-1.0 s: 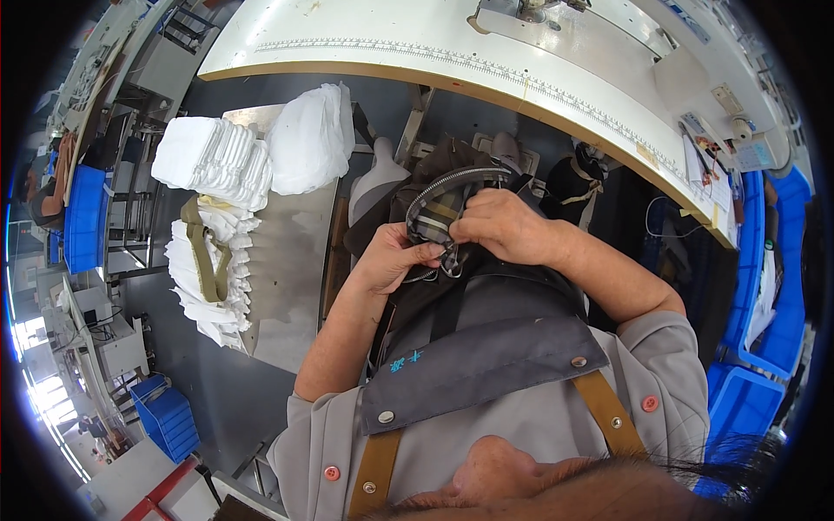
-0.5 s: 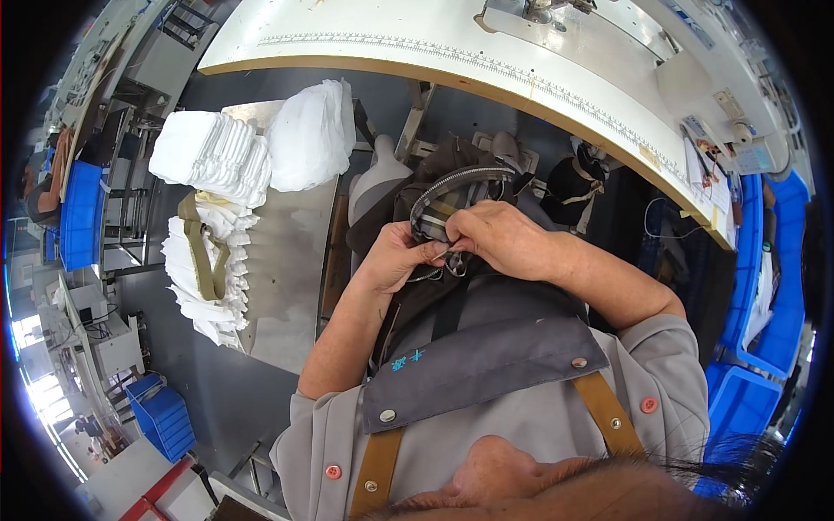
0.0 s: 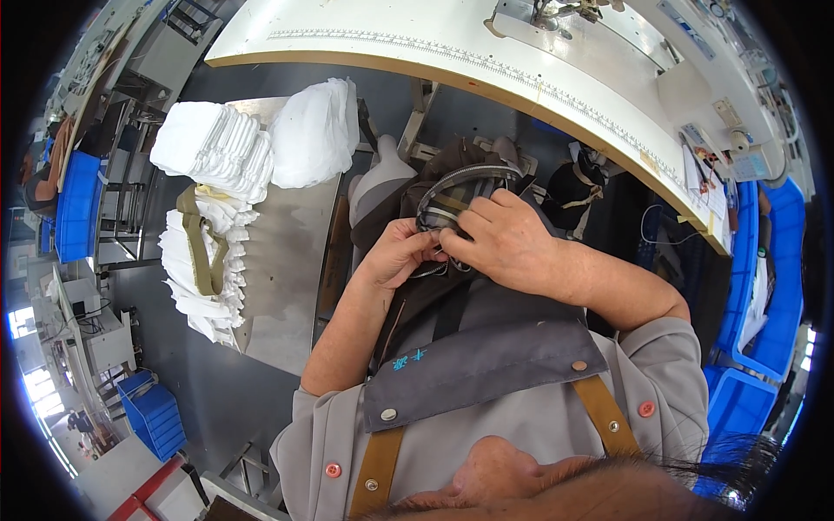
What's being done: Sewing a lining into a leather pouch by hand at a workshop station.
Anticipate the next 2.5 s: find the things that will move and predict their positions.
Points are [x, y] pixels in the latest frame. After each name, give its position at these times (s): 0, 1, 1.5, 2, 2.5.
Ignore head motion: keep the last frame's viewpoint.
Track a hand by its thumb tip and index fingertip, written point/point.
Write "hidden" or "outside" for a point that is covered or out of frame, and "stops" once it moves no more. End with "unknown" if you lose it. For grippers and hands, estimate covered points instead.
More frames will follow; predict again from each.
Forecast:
sewing needle with thread: hidden hidden [451, 164] [622, 74] [655, 98]
left hand: [435, 235]/[444, 231] [431, 227]/[444, 224] [456, 248]/[460, 233] [447, 245]/[449, 229] [440, 246]/[442, 225]
right hand: [467, 249]/[466, 241] [450, 260]/[446, 252] [460, 184]/[470, 200] [678, 68]/[670, 69] [696, 94]/[691, 92]

